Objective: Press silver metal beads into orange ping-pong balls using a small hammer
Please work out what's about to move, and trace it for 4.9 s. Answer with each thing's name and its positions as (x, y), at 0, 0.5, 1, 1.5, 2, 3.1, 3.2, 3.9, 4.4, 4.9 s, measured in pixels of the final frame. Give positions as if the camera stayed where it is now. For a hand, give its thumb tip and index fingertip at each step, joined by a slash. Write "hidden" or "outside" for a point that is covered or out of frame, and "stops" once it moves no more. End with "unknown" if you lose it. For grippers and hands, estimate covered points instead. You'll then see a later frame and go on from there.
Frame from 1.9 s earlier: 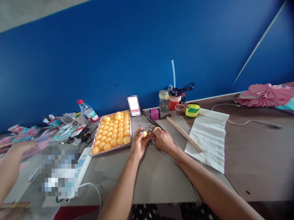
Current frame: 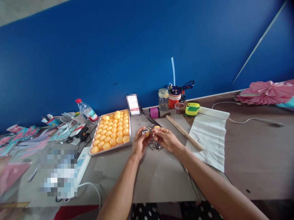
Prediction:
orange ping-pong ball with silver studs: (147, 134) (148, 135) (149, 136) (150, 137) hidden (143, 133) (142, 133) (139, 133) (140, 132) (139, 134)
small hammer with wooden handle: (183, 131) (183, 131) (183, 131) (183, 131) (183, 131) (176, 122) (172, 120) (160, 132) stops
left hand: (146, 133)/(144, 128) (150, 135)/(148, 130) (151, 136)/(149, 131) (152, 139)/(150, 133) unknown
right hand: (155, 131)/(155, 133) (152, 134)/(153, 135) (152, 135)/(154, 136) (153, 136)/(155, 136) (153, 134)/(155, 135) (176, 124)/(175, 123) (172, 123)/(171, 122) (157, 134)/(163, 138) stops

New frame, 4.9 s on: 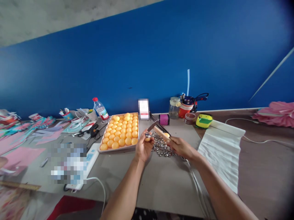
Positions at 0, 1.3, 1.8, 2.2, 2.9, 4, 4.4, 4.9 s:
orange ping-pong ball with silver studs: (148, 137) (148, 140) (147, 137) (147, 137) (148, 136) (151, 137) (154, 137) (157, 138)
small hammer with wooden handle: (169, 141) (167, 143) (170, 139) (169, 140) (184, 138) (189, 144) stops
left hand: (145, 133)/(147, 130) (143, 133)/(149, 133) (143, 133)/(147, 132) (143, 133)/(147, 132) (146, 133)/(147, 131) (149, 134)/(151, 131) (152, 135)/(153, 131) (155, 137)/(155, 132)
right hand: (167, 140)/(171, 147) (166, 142)/(171, 149) (167, 140)/(170, 147) (167, 141)/(170, 147) (180, 137)/(181, 138) (166, 139)/(164, 141) (162, 138)/(162, 141) (162, 139)/(163, 140)

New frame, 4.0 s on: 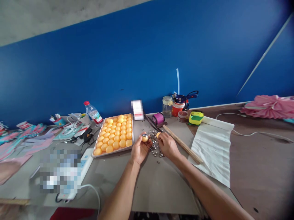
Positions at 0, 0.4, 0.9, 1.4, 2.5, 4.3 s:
orange ping-pong ball with silver studs: (145, 138) (148, 139) (150, 139) (148, 139) (151, 141) hidden
left hand: (142, 136)/(145, 133) (145, 137)/(146, 132) (148, 138)/(148, 133) (150, 139)/(149, 134) (150, 140)/(151, 134) unknown

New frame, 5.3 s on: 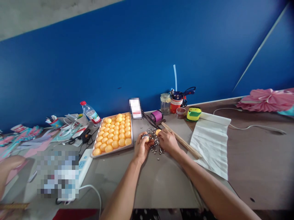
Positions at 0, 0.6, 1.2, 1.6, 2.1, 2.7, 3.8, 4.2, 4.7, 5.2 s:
right hand: (160, 137)/(159, 138) (155, 137)/(155, 138) (153, 138)/(155, 139) (153, 138)/(155, 140) (154, 140)/(156, 140) (155, 137)/(156, 139) (158, 138)/(159, 141) (156, 141)/(157, 142) (161, 137)/(158, 137) (155, 137)/(154, 138)

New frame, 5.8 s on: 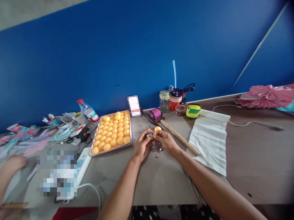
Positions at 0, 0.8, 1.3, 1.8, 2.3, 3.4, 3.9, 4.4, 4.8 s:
right hand: (153, 136)/(154, 137) (155, 134)/(156, 136) (160, 136)/(158, 137) (158, 136)/(158, 136) (157, 137)/(158, 139) (153, 136)/(153, 136) stops

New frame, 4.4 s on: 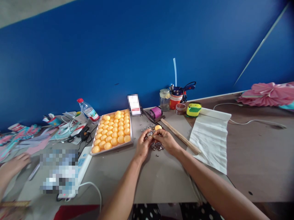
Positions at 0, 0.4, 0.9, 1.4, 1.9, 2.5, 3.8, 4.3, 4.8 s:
left hand: (152, 136)/(150, 130) (154, 138)/(151, 132) (147, 133)/(145, 130) (146, 132)/(145, 130) (145, 132)/(143, 130) (145, 133)/(144, 129) (151, 135)/(150, 131) stops
right hand: (153, 136)/(155, 136) (153, 136)/(155, 137) (160, 133)/(158, 134) (160, 135)/(160, 137) (157, 138)/(158, 140) (160, 131)/(159, 133) (154, 137)/(154, 138) (154, 138)/(155, 138) (155, 134)/(156, 135)

